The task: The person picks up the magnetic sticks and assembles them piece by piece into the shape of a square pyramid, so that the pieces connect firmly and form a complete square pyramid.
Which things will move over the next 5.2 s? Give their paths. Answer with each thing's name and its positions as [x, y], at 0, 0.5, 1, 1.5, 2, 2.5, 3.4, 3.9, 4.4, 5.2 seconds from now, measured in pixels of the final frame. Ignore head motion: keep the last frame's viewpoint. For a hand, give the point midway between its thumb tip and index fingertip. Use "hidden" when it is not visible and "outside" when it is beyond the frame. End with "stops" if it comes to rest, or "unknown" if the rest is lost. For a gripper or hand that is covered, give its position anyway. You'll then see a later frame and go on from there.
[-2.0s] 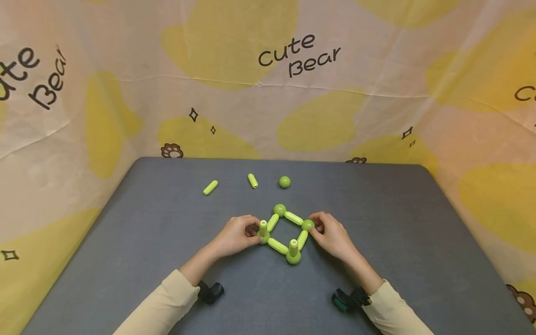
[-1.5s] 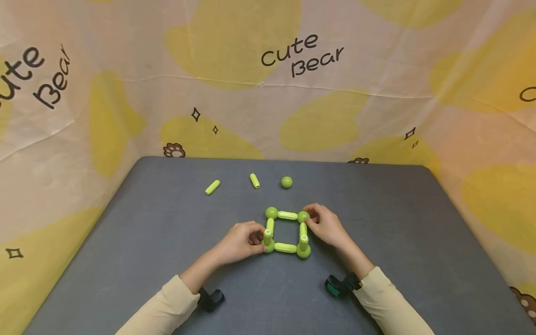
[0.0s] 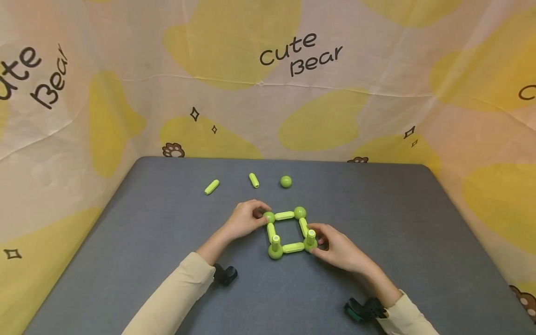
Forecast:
light green magnetic stick: [212, 187] [212, 187] [212, 187] [212, 187] [212, 187] [212, 187] [212, 186] [220, 182] [240, 193] [258, 223]
left hand: [267, 216] [262, 224] [262, 234] [256, 232] [229, 194] [209, 179] [210, 184] [219, 180] [238, 193] [256, 224]
right hand: [306, 239] [304, 232] [307, 226] stops

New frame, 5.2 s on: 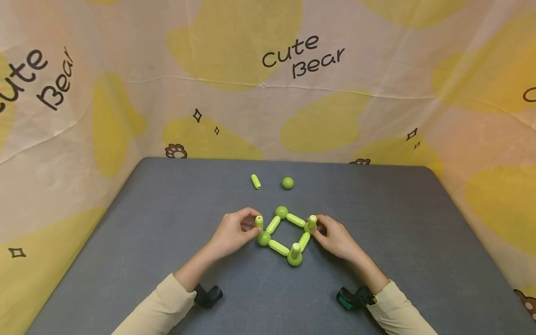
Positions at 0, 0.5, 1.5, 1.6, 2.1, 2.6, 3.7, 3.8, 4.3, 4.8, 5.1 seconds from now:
light green magnetic stick: [260, 224] [263, 231] [263, 235] [263, 236] [269, 243] [270, 243] [276, 247] [279, 248] [288, 252] stops
left hand: [258, 225] [262, 232] [261, 243] [261, 244] [265, 251] [257, 228] [263, 222] [263, 225] [262, 235] [257, 219] [254, 199]
right hand: [307, 227] [307, 227] [304, 221] [302, 219] [298, 213] [304, 226] [303, 237] [303, 235] stops

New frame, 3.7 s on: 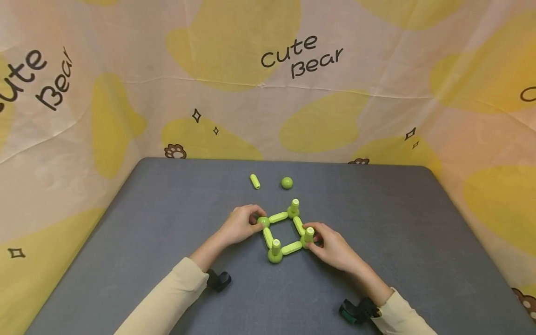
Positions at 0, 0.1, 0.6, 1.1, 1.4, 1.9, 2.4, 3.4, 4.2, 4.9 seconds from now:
light green magnetic stick: [276, 247] [278, 248] [288, 252] stops
light green magnetic stick: [255, 181] [255, 181] [255, 181] [255, 181] [255, 181] [255, 181] [255, 182] [251, 187] [252, 190] [258, 208]
left hand: [262, 222] [262, 224] [261, 234] [256, 218] [254, 199] [250, 183] [256, 182] [251, 188] [252, 191] [257, 211]

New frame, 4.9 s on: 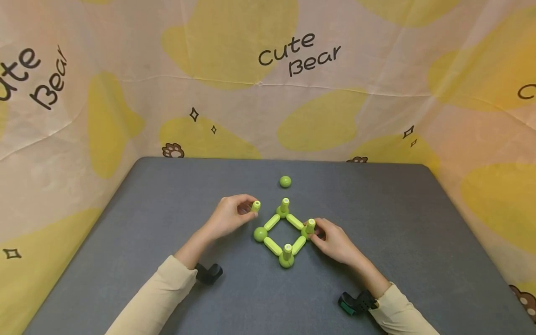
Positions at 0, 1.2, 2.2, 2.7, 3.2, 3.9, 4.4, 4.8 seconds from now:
light green magnetic stick: [255, 207] [259, 224] [268, 226] stops
left hand: [255, 210] [259, 226] [268, 227] stops
right hand: [303, 231] [304, 228] [299, 231] [294, 233] stops

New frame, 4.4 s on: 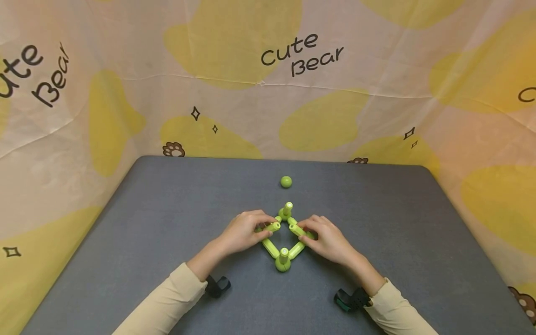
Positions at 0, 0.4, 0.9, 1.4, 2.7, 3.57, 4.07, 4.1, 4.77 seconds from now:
light green magnetic stick: [284, 255] [283, 256] [278, 255] [268, 249] [266, 247] [273, 239] stops
left hand: [271, 229] [272, 229] [274, 227] [276, 223] [263, 249] [272, 240] stops
right hand: [295, 234] [294, 235] [294, 238] [295, 243] [297, 215] [291, 221] stops

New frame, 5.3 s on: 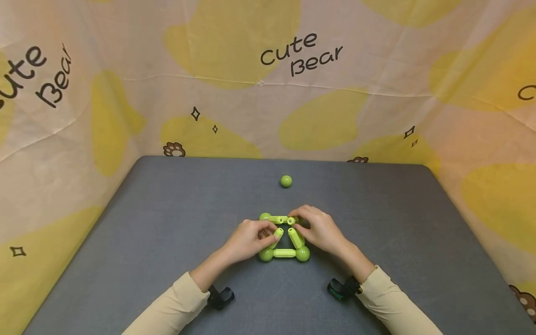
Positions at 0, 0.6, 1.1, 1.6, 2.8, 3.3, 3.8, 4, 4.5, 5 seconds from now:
green magnetic ball: [286, 181] [286, 181] [286, 181] [286, 181] [286, 181] [288, 181] [284, 182] [284, 182] [286, 182] [289, 194]
left hand: [275, 237] [275, 237] [276, 237] [274, 234] [277, 182] [286, 180] [286, 183] [286, 184] [288, 183] [290, 195]
right hand: [288, 223] [298, 219] [302, 221] stops

